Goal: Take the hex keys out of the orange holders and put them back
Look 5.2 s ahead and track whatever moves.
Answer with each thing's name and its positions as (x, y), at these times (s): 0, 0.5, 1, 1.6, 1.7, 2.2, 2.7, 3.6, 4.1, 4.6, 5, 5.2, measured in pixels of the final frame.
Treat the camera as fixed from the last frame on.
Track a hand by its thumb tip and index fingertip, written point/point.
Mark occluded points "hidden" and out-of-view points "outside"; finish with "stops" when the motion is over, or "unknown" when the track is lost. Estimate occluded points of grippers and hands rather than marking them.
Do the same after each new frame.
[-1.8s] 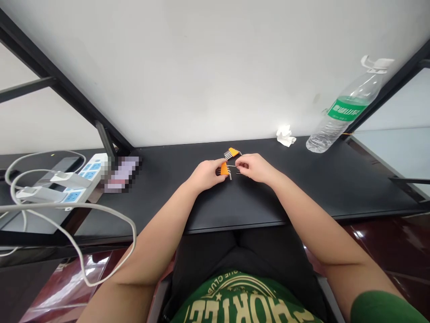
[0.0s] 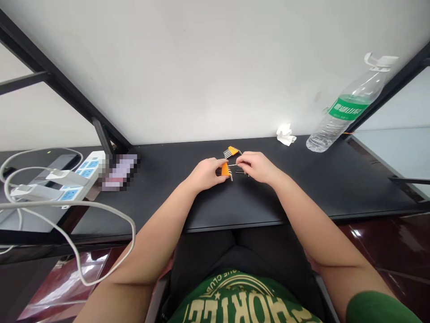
thin silver hex key: (240, 173) (240, 173) (240, 172) (233, 166) (233, 166) (233, 166) (234, 167) (232, 166) hidden hidden hidden hidden
right hand: (241, 163)/(238, 169) (230, 162)/(238, 166) (246, 177)/(248, 178) (241, 170)/(239, 172) (241, 170)/(239, 172) (240, 168)/(239, 172) (241, 167)/(239, 172) (237, 168)/(234, 168) (243, 165)/(240, 169) (248, 175)/(249, 175) (243, 172)/(241, 172) (243, 171)/(241, 173)

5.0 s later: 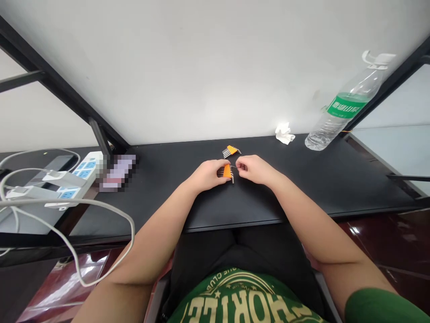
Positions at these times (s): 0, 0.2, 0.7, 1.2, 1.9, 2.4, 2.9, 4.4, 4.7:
orange hex key holder: (227, 170) (227, 171) (229, 172) (228, 171) (230, 171) (232, 170) (230, 168) (204, 154) (204, 154)
orange hex key holder: (231, 149) (231, 149) (231, 149) (231, 149) (231, 149) (231, 149) (231, 149) (222, 162) (222, 162)
left hand: (228, 178)/(231, 165) (227, 179)/(231, 165) (229, 180)/(233, 168) (228, 179)/(231, 166) (232, 179)/(234, 165) (235, 178)/(236, 165) (232, 176)/(234, 164) (225, 169)/(221, 163) (227, 168)/(222, 161)
right hand: (242, 171)/(240, 172) (242, 170)/(240, 172) (240, 165)/(239, 172) (243, 163)/(241, 169) (233, 163)/(237, 164) (231, 160)/(237, 170) (227, 162)/(235, 170) (227, 163)/(223, 160) (227, 162)/(224, 162)

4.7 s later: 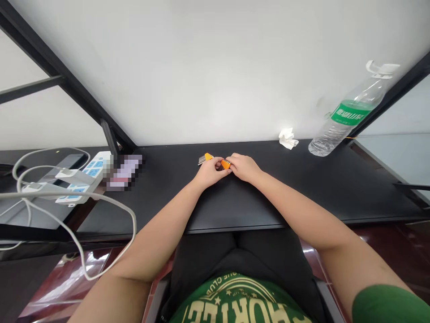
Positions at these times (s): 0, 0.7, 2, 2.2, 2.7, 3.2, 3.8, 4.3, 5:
bunch of silver hex keys: (229, 161) (230, 161) (243, 165) (242, 165) (244, 165) (245, 166) (240, 165) (238, 167) (238, 176)
left hand: (230, 171)/(226, 164) (228, 173)/(220, 173) (223, 174)/(220, 168) (222, 174)/(220, 167) (223, 174)/(220, 168) (223, 174)/(220, 168) (224, 174)/(220, 170) (223, 174)/(220, 168) (226, 174)/(225, 165)
right hand: (230, 165)/(227, 165) (236, 160)/(235, 163) (253, 168)/(253, 166) (250, 167)/(252, 167) (257, 163)/(256, 167) (251, 166)/(249, 162) (246, 163)/(240, 161) (243, 165)/(238, 164) (243, 180)/(237, 170)

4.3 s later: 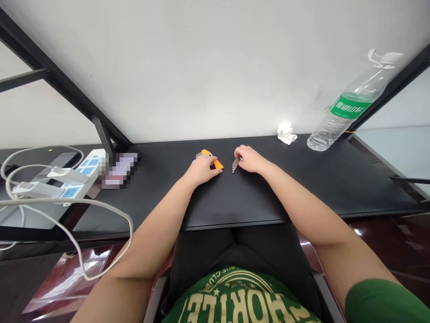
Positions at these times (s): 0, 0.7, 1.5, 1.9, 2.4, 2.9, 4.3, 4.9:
bunch of silver hex keys: (236, 163) (236, 172) (228, 172) (229, 172) (229, 172) (229, 172) (234, 164) hidden
left hand: (221, 170)/(218, 165) (224, 170)/(222, 161) (223, 170)/(223, 160) (228, 170)/(232, 158) (222, 173)/(221, 168) (221, 170)/(219, 163) stops
right hand: (241, 161)/(236, 160) (240, 177)/(234, 166) (235, 174)/(236, 166) (225, 159)/(227, 162) (235, 159)/(237, 161) (241, 161)/(241, 161) (243, 166)/(243, 168) (240, 167)/(235, 168)

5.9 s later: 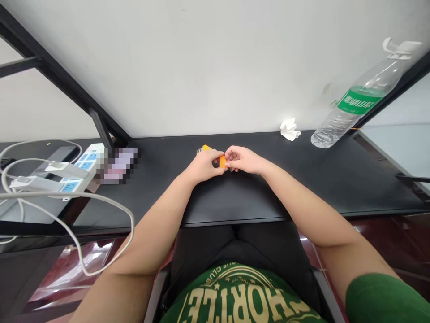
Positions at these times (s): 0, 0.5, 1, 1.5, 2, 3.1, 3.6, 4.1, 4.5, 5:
right hand: (226, 167)/(226, 160) (231, 161)/(232, 158) (246, 167)/(245, 166) (237, 160)/(236, 162) (240, 156)/(239, 159) (246, 159)/(243, 160) (241, 163)/(240, 163) (240, 158)/(238, 161) stops

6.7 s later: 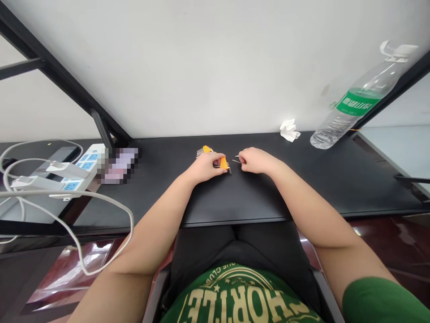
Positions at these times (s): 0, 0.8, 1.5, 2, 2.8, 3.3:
right hand: (246, 167)/(245, 167) (241, 159)/(238, 164) (241, 160)/(238, 164) (241, 159)/(238, 163) (241, 157)/(238, 161) (231, 169)/(227, 164)

